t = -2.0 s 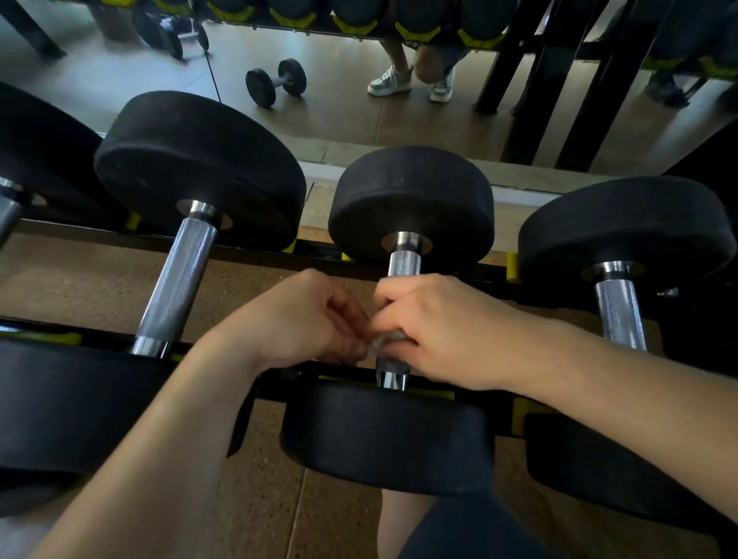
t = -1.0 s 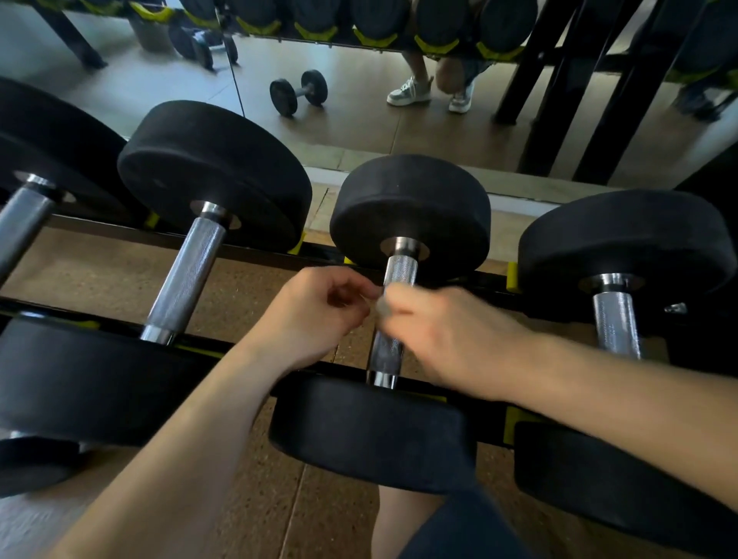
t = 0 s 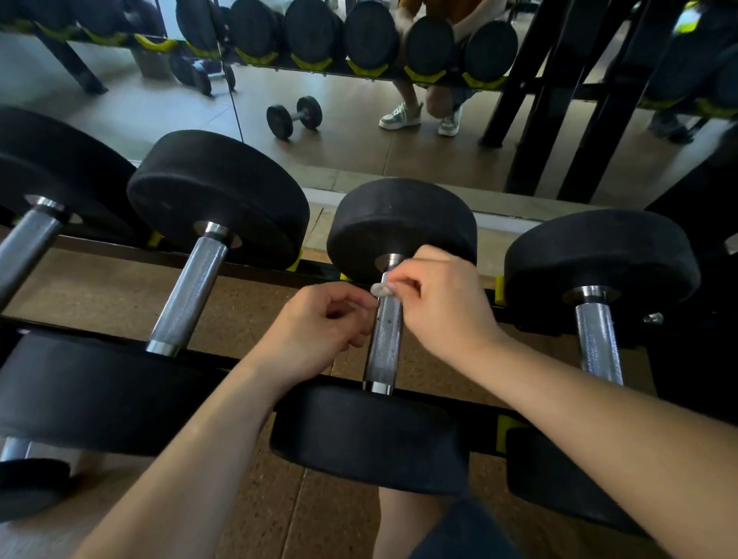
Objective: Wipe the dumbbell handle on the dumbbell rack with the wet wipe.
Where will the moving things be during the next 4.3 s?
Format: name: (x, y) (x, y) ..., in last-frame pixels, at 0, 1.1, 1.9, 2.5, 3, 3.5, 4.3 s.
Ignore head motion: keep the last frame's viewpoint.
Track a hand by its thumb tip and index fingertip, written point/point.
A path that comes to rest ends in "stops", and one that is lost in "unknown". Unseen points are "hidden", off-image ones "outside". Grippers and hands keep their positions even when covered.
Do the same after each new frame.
white wet wipe: (381, 290) (379, 253) (366, 267) (167, 294) (126, 261) (151, 245) (195, 257)
left hand: (364, 313)/(379, 304) (368, 280)/(374, 274) (339, 304)/(354, 291) (135, 272)/(146, 268) (102, 269)/(107, 253) (148, 264)/(153, 223) (195, 258)/(195, 237)
right hand: (391, 279)/(389, 288) (372, 270)/(363, 256) (371, 234)/(360, 226) (208, 279)/(178, 242) (152, 231)/(138, 224) (149, 247)/(152, 253) (190, 252)/(188, 243)

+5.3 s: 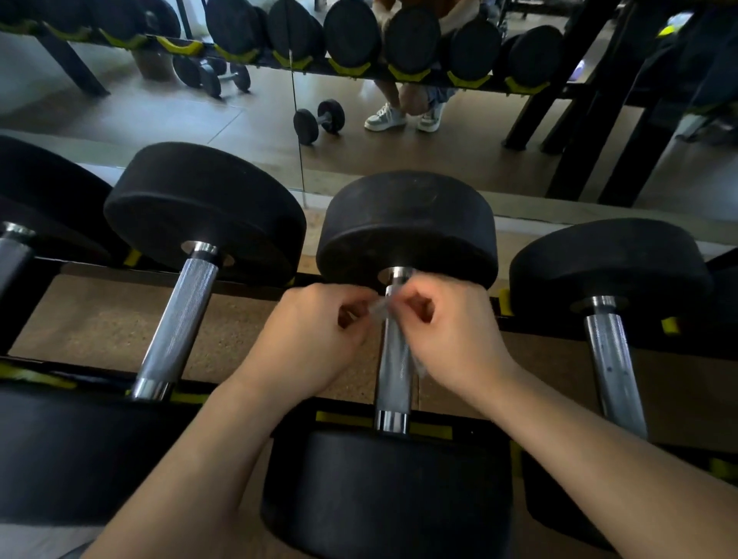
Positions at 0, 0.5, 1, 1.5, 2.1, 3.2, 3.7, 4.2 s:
white wet wipe: (384, 308) (384, 298) (391, 320) (375, 401) (393, 361) hidden (390, 302) (418, 322)
left hand: (377, 313)/(388, 292) (367, 323)/(376, 301) (388, 334)/(396, 325) (359, 352)/(369, 354) (383, 364)/(380, 367) (502, 489)/(444, 390) (494, 529)/(356, 354) (487, 528)/(356, 354)
right hand: (385, 310)/(382, 316) (384, 299)/(389, 313) (399, 326)/(389, 324) (394, 397)/(389, 399) (386, 339)/(377, 338) (380, 361)/(374, 357) (403, 317)/(386, 324) (413, 295)/(405, 295)

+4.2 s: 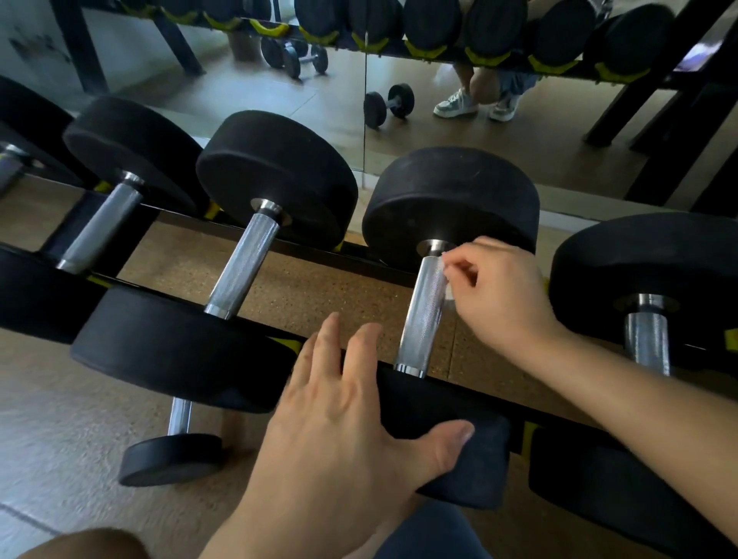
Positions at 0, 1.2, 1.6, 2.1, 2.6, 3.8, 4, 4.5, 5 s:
white wet wipe: (447, 293) hidden (439, 253) (458, 286) (434, 381) (440, 283) (419, 310) (381, 344) (409, 313)
left hand: (469, 451)/(382, 304) (460, 258)/(452, 264) (431, 246)/(429, 246) (464, 274)/(460, 277) (447, 366)/(437, 360) (445, 311)/(432, 300) (405, 323)/(426, 315) (360, 326)/(384, 313) (394, 332)/(388, 329)
right hand: (446, 267)/(439, 266) (453, 268)/(456, 251) (448, 262)/(449, 242) (467, 297)/(467, 265) (454, 328)/(442, 320) (434, 297)/(435, 264) (408, 308)/(410, 292) (387, 358)/(391, 359) (410, 320)/(394, 322)

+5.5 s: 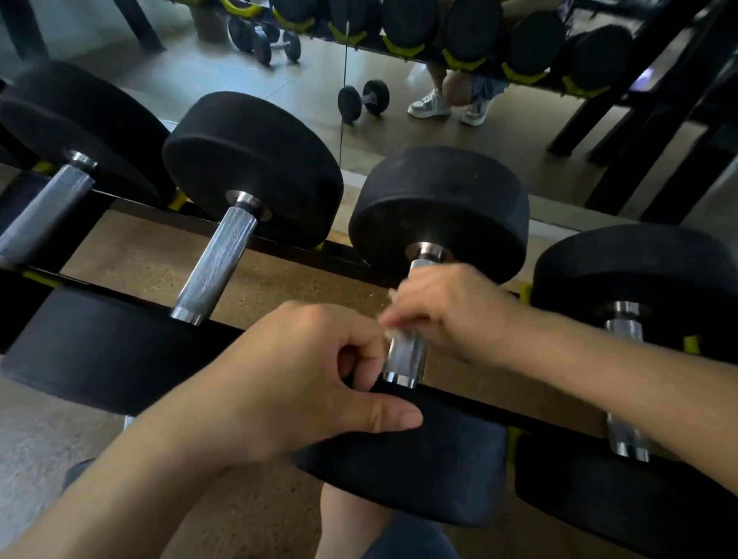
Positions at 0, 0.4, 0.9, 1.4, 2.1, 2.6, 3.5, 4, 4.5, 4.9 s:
white wet wipe: (394, 323) (401, 261) (447, 269) (392, 289) (403, 313) (428, 327) (420, 361) (398, 336) (405, 351) (417, 285)
left hand: (426, 431)/(374, 367) (427, 425)/(361, 370) (431, 421)/(361, 370) (431, 424)/(365, 372) (418, 413)/(353, 378) (433, 421)/(328, 396) (451, 369)/(378, 382) (408, 344)/(377, 370) (398, 350)/(382, 373) (420, 330)/(406, 290)
right hand: (400, 318)/(387, 321) (416, 275)/(409, 278) (445, 269)/(447, 251) (400, 305)/(388, 300) (412, 319)/(406, 314) (427, 345)/(433, 333) (419, 361)/(422, 356) (395, 328)/(391, 329) (411, 354)/(395, 355) (431, 278)/(406, 254)

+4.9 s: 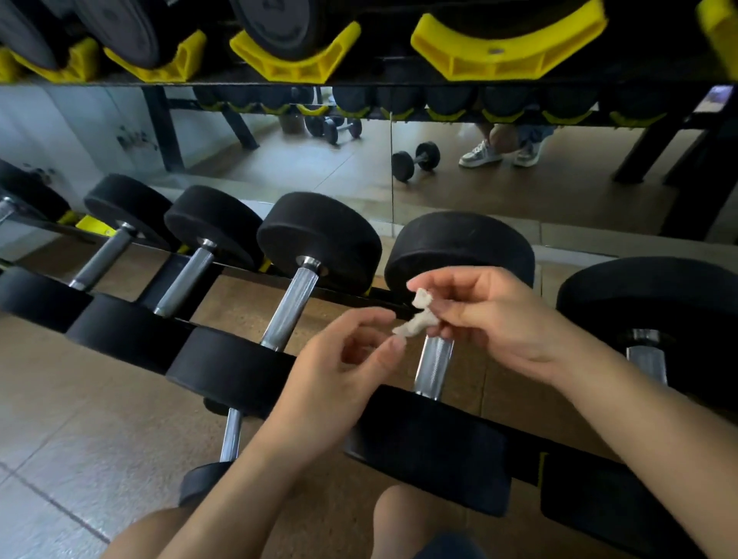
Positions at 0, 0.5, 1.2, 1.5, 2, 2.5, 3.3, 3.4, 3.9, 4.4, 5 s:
white wet wipe: (417, 316) (417, 301) (317, 297) (233, 298) (274, 278) (291, 278) (287, 283) (291, 288) (301, 269) (304, 277) (290, 311)
left hand: (407, 343)/(405, 318) (387, 314)/(401, 319) (274, 284)/(286, 285) (216, 296)/(213, 289) (266, 297)/(276, 254) (284, 275)/(286, 270) (281, 292)/(288, 291) (281, 291)/(291, 283) (294, 280)/(305, 263) (293, 274)/(299, 271) (286, 312)/(295, 315)
right hand: (427, 310)/(408, 294) (436, 273)/(422, 281) (332, 283)/(318, 287) (252, 275)/(240, 276) (273, 280)/(271, 267) (287, 271)/(292, 274) (278, 280)/(282, 273) (290, 281)/(288, 271) (304, 271)/(304, 271) (301, 277)/(300, 270) (308, 292)/(297, 278)

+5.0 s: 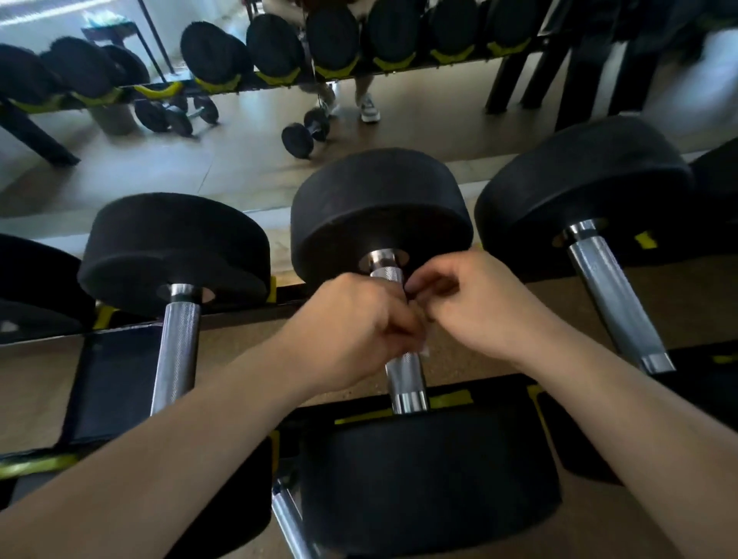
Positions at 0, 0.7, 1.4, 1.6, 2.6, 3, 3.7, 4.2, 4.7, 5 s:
white wet wipe: (422, 334) (419, 335) (420, 303) (415, 295) (400, 272) (402, 293) (390, 358) (407, 337) (366, 321) (362, 325)
left hand: (424, 337)/(425, 337) (415, 344)/(416, 345) (422, 286)/(415, 287) (412, 279)/(412, 290) (391, 278)/(389, 276) (372, 301)/(385, 299) (383, 357)/(389, 357) (407, 350)/(417, 331) (412, 507)/(412, 409) (407, 499)/(414, 405)
right hand: (422, 298)/(395, 285) (414, 335)/(398, 311) (428, 315)/(414, 285) (438, 339)/(424, 318) (442, 409)/(424, 403) (458, 404)/(433, 388) (462, 401)/(439, 393) (402, 356)/(396, 307) (362, 325)/(367, 327) (362, 326)/(367, 330)

